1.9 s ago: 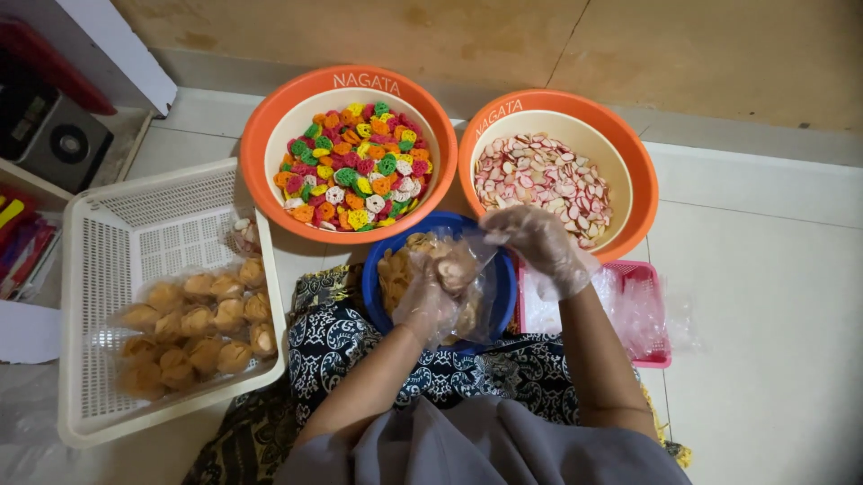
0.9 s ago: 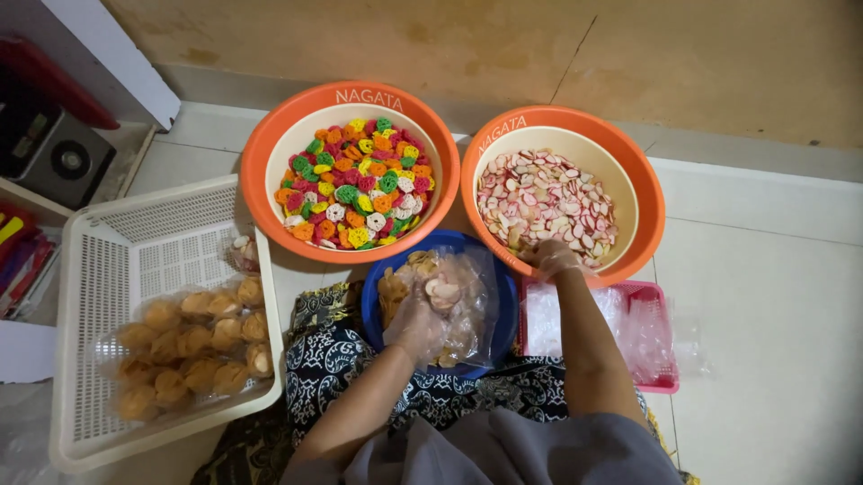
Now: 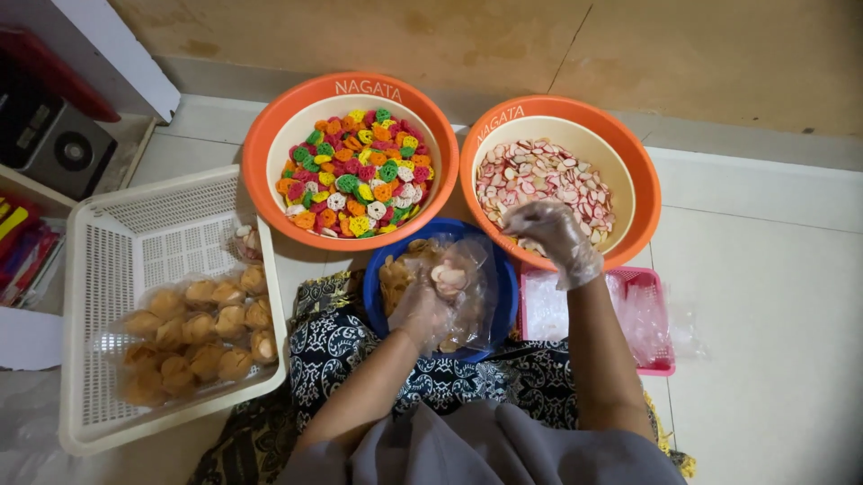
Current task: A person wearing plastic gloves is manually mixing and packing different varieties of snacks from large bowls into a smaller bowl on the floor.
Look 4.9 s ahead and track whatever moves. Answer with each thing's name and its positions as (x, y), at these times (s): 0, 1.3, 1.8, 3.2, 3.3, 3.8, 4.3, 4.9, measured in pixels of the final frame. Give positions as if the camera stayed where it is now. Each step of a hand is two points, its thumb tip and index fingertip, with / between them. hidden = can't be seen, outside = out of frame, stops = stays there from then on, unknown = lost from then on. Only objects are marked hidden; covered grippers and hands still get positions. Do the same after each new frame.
right hand: (497, 232)/(505, 218) (497, 240)/(502, 215) (512, 236)/(518, 230) (522, 204)/(526, 201) (526, 212)/(529, 210) (490, 233)/(503, 234) (527, 241)/(505, 233) (493, 234)/(498, 224)

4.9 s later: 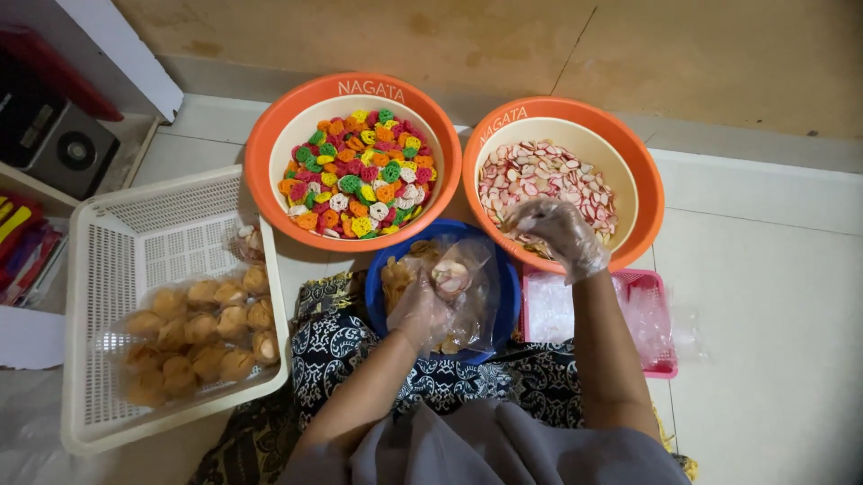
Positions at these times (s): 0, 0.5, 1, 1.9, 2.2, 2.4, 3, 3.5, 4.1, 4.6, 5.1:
left hand: (435, 264)/(451, 271) (431, 262)/(447, 271) (437, 255)/(455, 268) (429, 262)/(450, 270) (438, 255)/(458, 267) (438, 264)/(455, 275) (426, 261)/(450, 275) (423, 257)/(447, 261) (421, 252)/(447, 265) (418, 261)/(442, 267) (428, 261)/(451, 271)
right hand: (498, 236)/(503, 226) (474, 250)/(466, 239) (547, 238)/(537, 238) (556, 246)/(559, 244) (543, 229)/(544, 225) (510, 235)/(509, 221) (469, 250)/(460, 235) (540, 215)/(541, 208) (500, 231)/(508, 220) (537, 225)/(535, 215) (501, 229)/(501, 211)

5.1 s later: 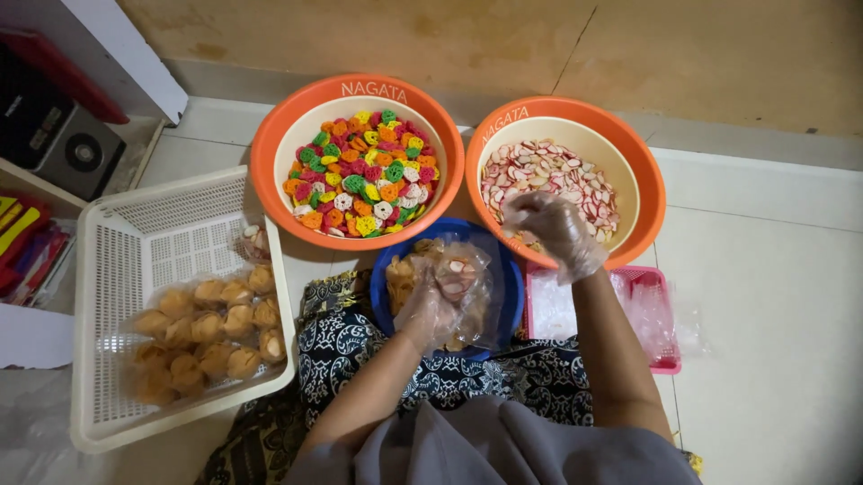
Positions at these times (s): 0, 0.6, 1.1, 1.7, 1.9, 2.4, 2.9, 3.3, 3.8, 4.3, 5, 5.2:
right hand: (505, 225)/(505, 208) (479, 255)/(469, 241) (542, 222)/(545, 217) (509, 231)/(520, 225) (519, 225)/(524, 219) (522, 223)/(526, 219) (464, 259)/(446, 248) (529, 208)/(534, 206) (522, 245)/(532, 240) (523, 240)/(537, 242) (556, 232)/(559, 234) (558, 220)/(559, 212)

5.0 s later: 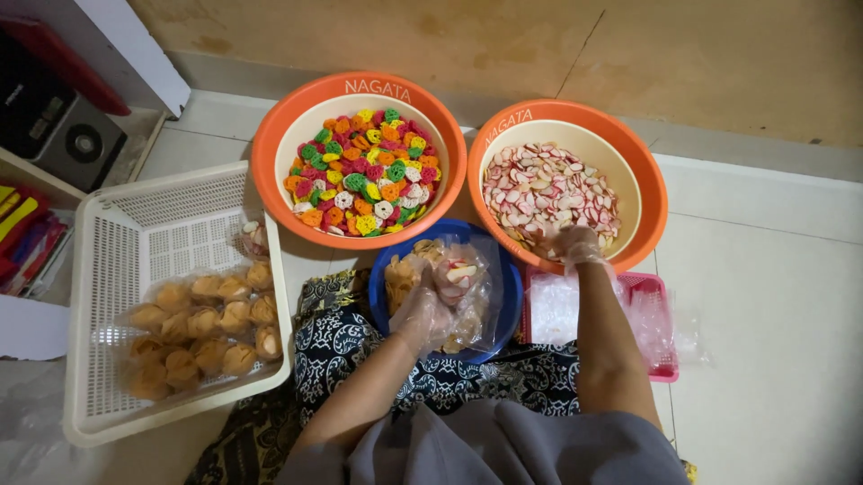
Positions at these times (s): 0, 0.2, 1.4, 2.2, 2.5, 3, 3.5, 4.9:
clear plastic bag of red-edged white crackers: (457, 275) (456, 272) (450, 285) (445, 290) (440, 293) (418, 289) (339, 284) (237, 241)
left hand: (428, 262)/(454, 267) (426, 262)/(453, 268) (415, 260)/(447, 276) (431, 303)/(449, 283) (420, 264)/(452, 273) (420, 265)/(441, 273) (352, 250)/(351, 258) (234, 238)/(241, 236)
right hand: (553, 238)/(556, 240) (556, 226)/(557, 218) (451, 282)/(454, 285) (468, 284)/(452, 288) (455, 306)/(456, 307) (416, 293)/(423, 304) (353, 281)/(358, 284) (248, 256)/(245, 250)

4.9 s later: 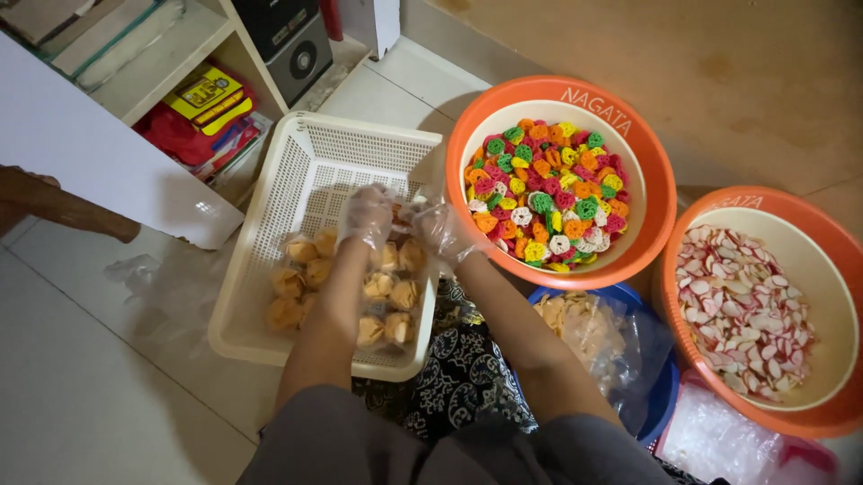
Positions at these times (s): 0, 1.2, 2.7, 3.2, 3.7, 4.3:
clear plastic bag: (610, 348) (570, 332) (602, 358) (604, 356) (615, 360) (632, 370)
left hand: (392, 203)/(396, 202) (540, 318)/(530, 303) (568, 298)/(572, 307) (575, 301)/(574, 319) (618, 366)/(595, 345) (598, 346)/(591, 346)
right hand: (398, 226)/(396, 219) (582, 347)/(582, 336) (625, 354)/(626, 348) (592, 361)/(612, 323) (599, 353)/(614, 338) (669, 352)/(699, 325)

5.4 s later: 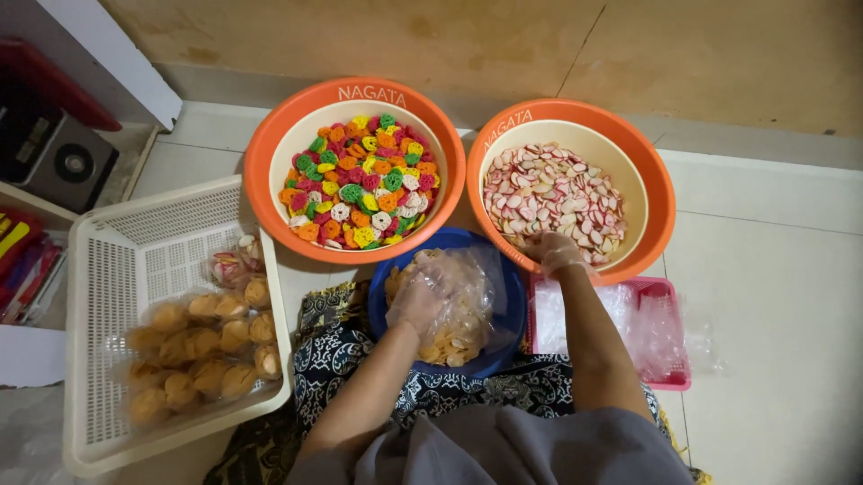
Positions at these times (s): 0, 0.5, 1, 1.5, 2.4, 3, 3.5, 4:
left hand: (448, 303)/(434, 290) (450, 311)/(440, 300) (459, 313)/(442, 306) (463, 311)/(448, 306) (436, 265)/(434, 287) (434, 275)/(439, 291) (425, 274)/(436, 299) (409, 271)/(429, 301)
right hand: (519, 252)/(527, 247) (526, 243)/(527, 237) (542, 230)/(543, 228) (491, 244)/(494, 232) (463, 275)/(447, 279) (507, 265)/(499, 244) (529, 230)/(534, 227) (497, 232)/(506, 218)

